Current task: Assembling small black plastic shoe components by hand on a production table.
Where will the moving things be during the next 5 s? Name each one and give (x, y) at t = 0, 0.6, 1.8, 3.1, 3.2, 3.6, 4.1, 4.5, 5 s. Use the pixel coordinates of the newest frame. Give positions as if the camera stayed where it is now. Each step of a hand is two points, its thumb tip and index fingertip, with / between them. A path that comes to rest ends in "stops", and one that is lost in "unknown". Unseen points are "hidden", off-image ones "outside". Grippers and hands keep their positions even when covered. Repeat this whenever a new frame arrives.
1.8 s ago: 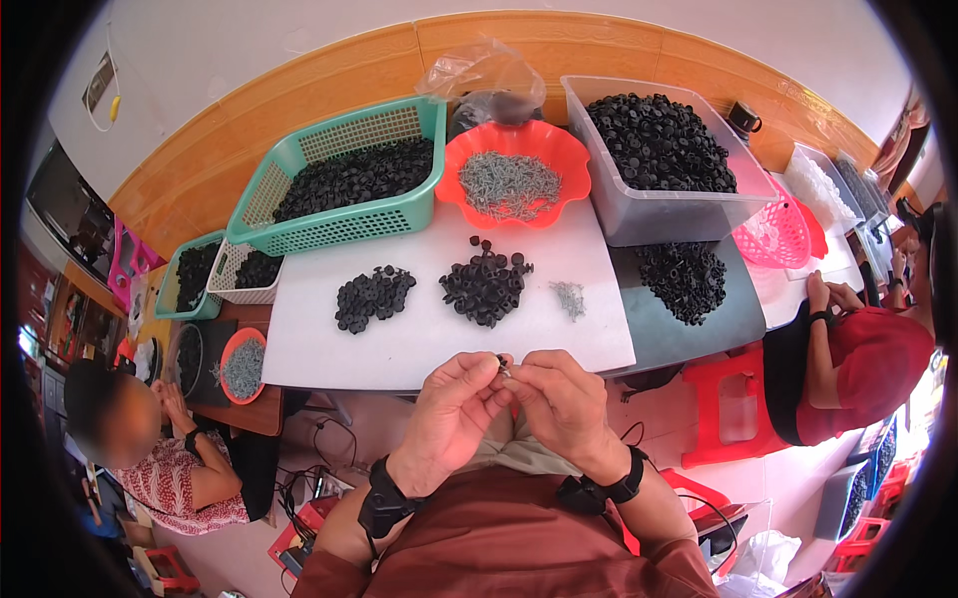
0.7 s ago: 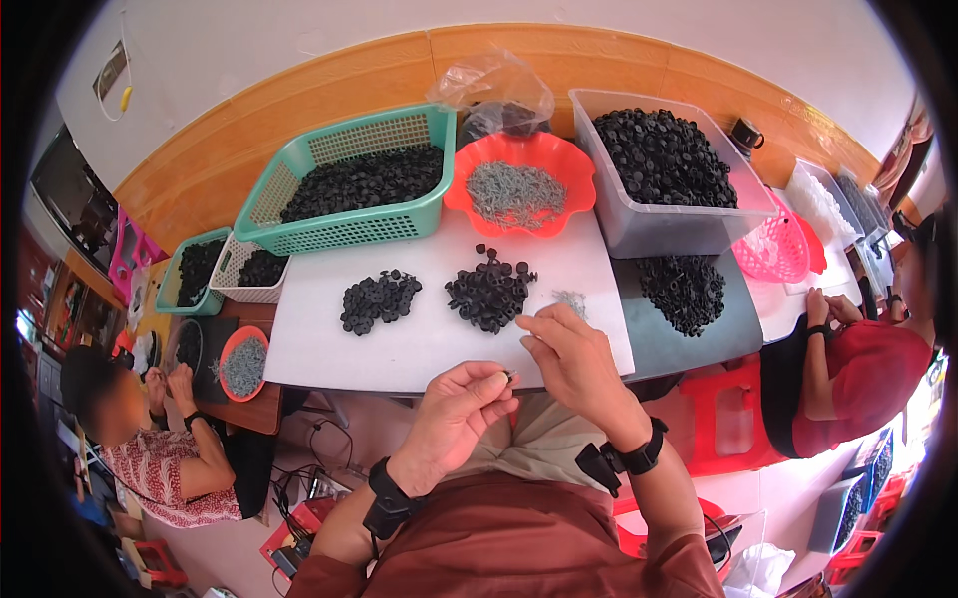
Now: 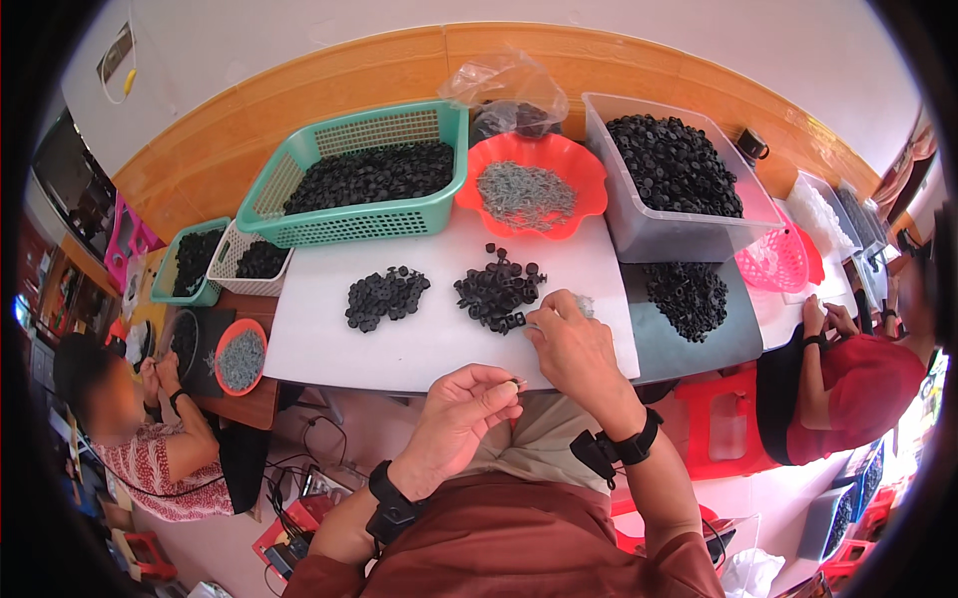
small black disc with metal pin: (516, 383) (514, 386) (499, 386) (494, 379) (493, 379) (493, 378) (502, 379) (511, 380) (515, 380)
round black plastic cap: (518, 318) (539, 320) (529, 332) hidden hidden (513, 351) stops
left hand: (501, 389)/(507, 376) (499, 394)/(505, 381) (488, 392)/(489, 380) (482, 386)/(488, 369) (482, 387)/(488, 370) (478, 383)/(482, 372) (483, 382)/(489, 364) (492, 382)/(503, 361) (496, 380)/(503, 367)
right hand: (534, 336)/(535, 323) (539, 331)/(544, 316) (531, 341)/(533, 325) (525, 360)/(523, 347) (519, 362)/(520, 351) (520, 367)/(522, 354) (512, 392)/(509, 372) (518, 390)/(518, 374) (524, 389)/(521, 373)

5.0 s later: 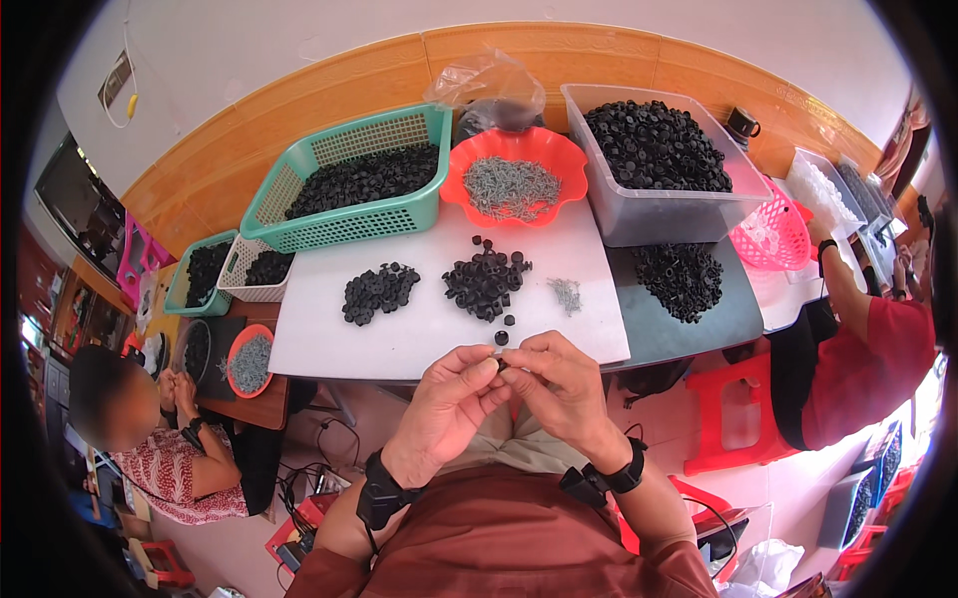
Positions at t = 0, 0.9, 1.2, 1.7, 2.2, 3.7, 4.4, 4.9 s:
small black disc with metal pin: (500, 363) (507, 369) (520, 367) (543, 364) (547, 363) (529, 360) stops
round black plastic cap: (501, 338) (501, 338) (501, 338) (500, 336) (509, 345) (501, 349) (512, 355) (520, 359)
left hand: (481, 364)/(488, 351) (493, 367)/(494, 361) (492, 369)/(495, 367) (500, 350)/(492, 331) (507, 355)/(505, 340) (486, 353)/(497, 339) (495, 360)/(508, 344) (503, 365)/(517, 350)
right hand: (509, 372)/(503, 356) (510, 380)/(512, 358) (513, 383)/(514, 362) (537, 372)/(550, 352) (541, 370)/(554, 352) (522, 370)/(534, 348) (518, 373)/(524, 349) (526, 373)/(531, 347)

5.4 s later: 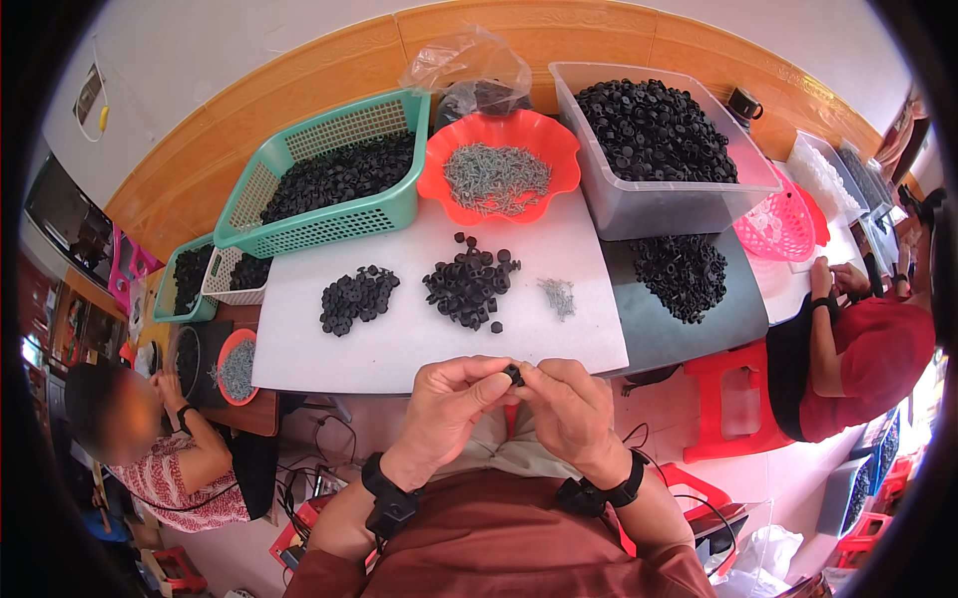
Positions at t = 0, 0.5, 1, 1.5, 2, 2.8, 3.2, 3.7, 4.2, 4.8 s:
small black disc with metal pin: (516, 377) (517, 374) (521, 379) (530, 388) (506, 367) (467, 333) hidden hidden hidden hidden
round black plastic cap: (510, 374) (512, 372) (517, 376) (527, 387) (503, 367) (465, 333) hidden hidden hidden hidden
left hand: (497, 382)/(510, 360) (499, 380)/(511, 359) (507, 385)/(516, 366) (517, 396)/(526, 380) (509, 400)/(510, 381) (465, 342)/(461, 329) (337, 184)/(325, 172) (457, 331)/(453, 317) (482, 335)/(499, 323) (496, 347)/(511, 335)
right hand: (520, 388)/(524, 365) (523, 385)/(523, 363) (527, 387)/(527, 366) (535, 392)/(535, 383) (520, 412)/(519, 384) (546, 406)/(548, 392) (551, 413)/(554, 400) (568, 416)/(573, 405) (588, 419)/(591, 409) (597, 311)/(597, 300)

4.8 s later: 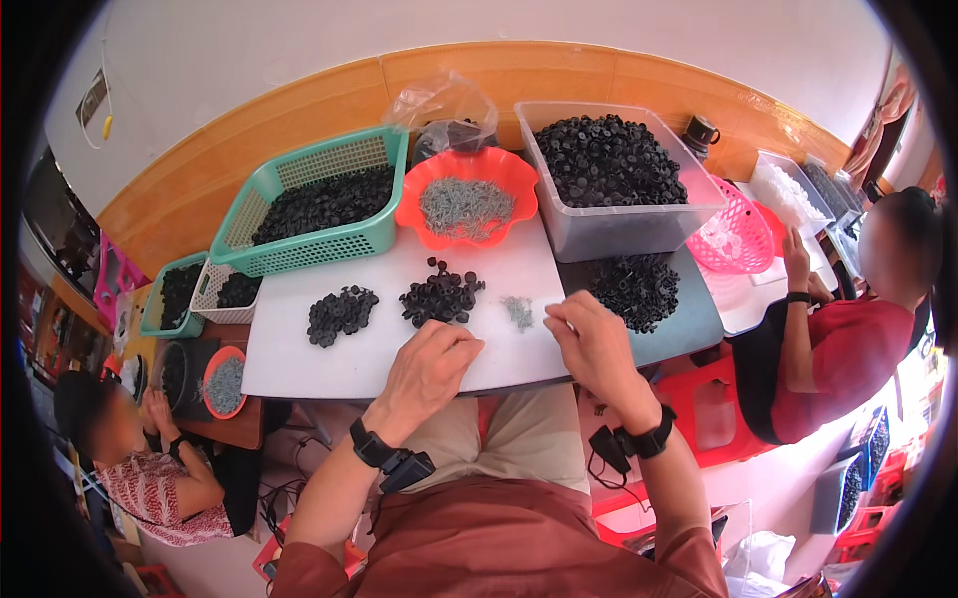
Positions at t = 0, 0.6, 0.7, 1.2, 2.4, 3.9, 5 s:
thin metal pin: hidden hidden hidden hidden (543, 306) (530, 349) (536, 348)
left hand: (465, 357)/(478, 345) (475, 357)/(478, 347) (474, 356)/(477, 347) (478, 357)/(479, 349) (472, 359)/(471, 348) (521, 355)/(523, 353) (527, 354)/(524, 350)
right hand: (554, 323)/(554, 314) (538, 299)/(532, 291) (540, 299)/(534, 292) (544, 302)/(534, 297) (545, 313)/(546, 309) (544, 353)/(537, 349) (546, 349)/(544, 346)

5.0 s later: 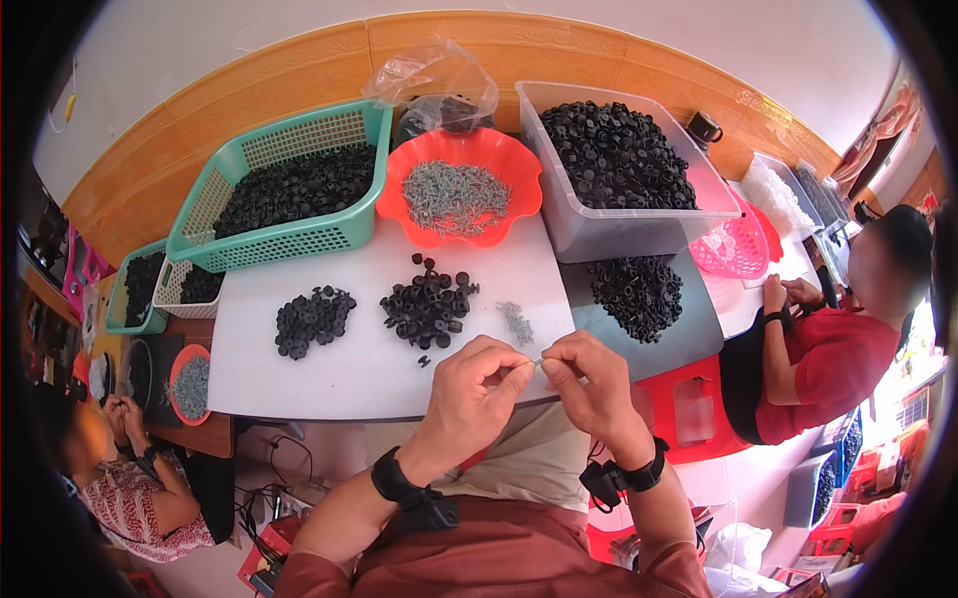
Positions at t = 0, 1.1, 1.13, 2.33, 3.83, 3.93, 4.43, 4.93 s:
small black plastic disc: hidden hidden hidden (523, 382) (517, 410) (516, 411) (455, 407) (435, 417)
thin metal pin: (537, 362) (543, 366) (543, 366) hidden (522, 410) (521, 411) (460, 413) (440, 418)
left hand: (529, 371)/(525, 365) (533, 373)/(529, 362) (531, 372)/(528, 361) (522, 388)/(527, 371) (510, 415)/(515, 403) (507, 414)/(512, 404) (448, 414)/(448, 396) (428, 425)/(428, 409)
right hand: (548, 363)/(547, 359) (551, 371)/(546, 368) (552, 371)/(547, 367) (558, 379)/(558, 360) (529, 425)/(526, 404) (524, 427)/(523, 405) (481, 366)/(473, 354) (462, 353)/(465, 348)

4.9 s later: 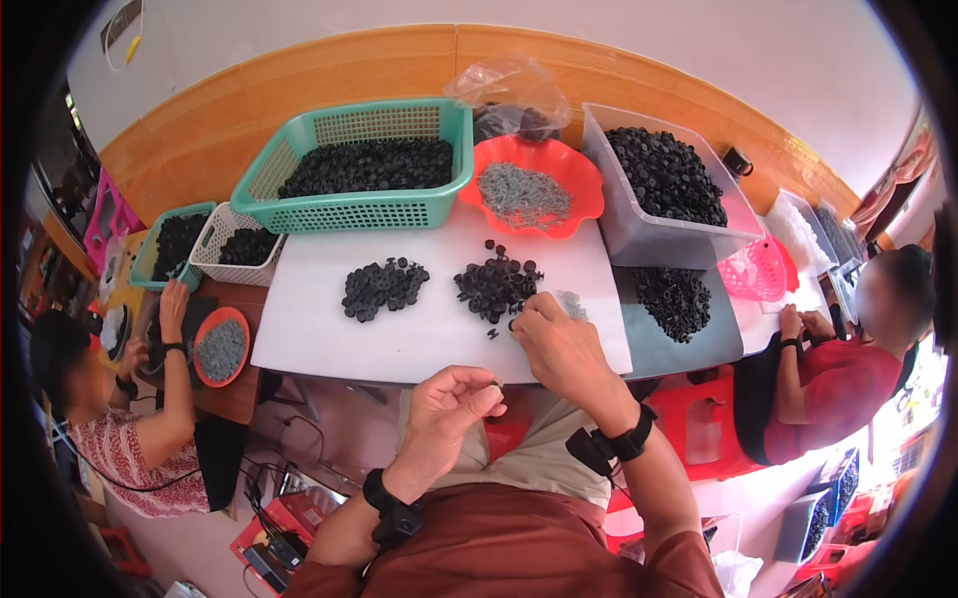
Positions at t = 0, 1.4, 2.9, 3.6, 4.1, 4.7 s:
small black plastic disc: (497, 386) (506, 384) (581, 375) (593, 377) (588, 377) (572, 376)
thin metal pin: (501, 387) hidden (571, 371) (584, 373) (579, 373) (563, 372)
round black plastic cap: (513, 324) (517, 339) (521, 333) (533, 349) (543, 360) (545, 362)
left hand: (490, 392)/(491, 378) (488, 383)/(502, 369) (512, 344)/(514, 327) (523, 365)/(531, 356) (535, 370)/(540, 355) (525, 363)/(534, 351)
right hand: (522, 333)/(524, 329) (511, 398)/(512, 380) (570, 380)/(586, 363) (584, 383)/(598, 369) (579, 384)/(592, 367) (561, 385)/(578, 365)

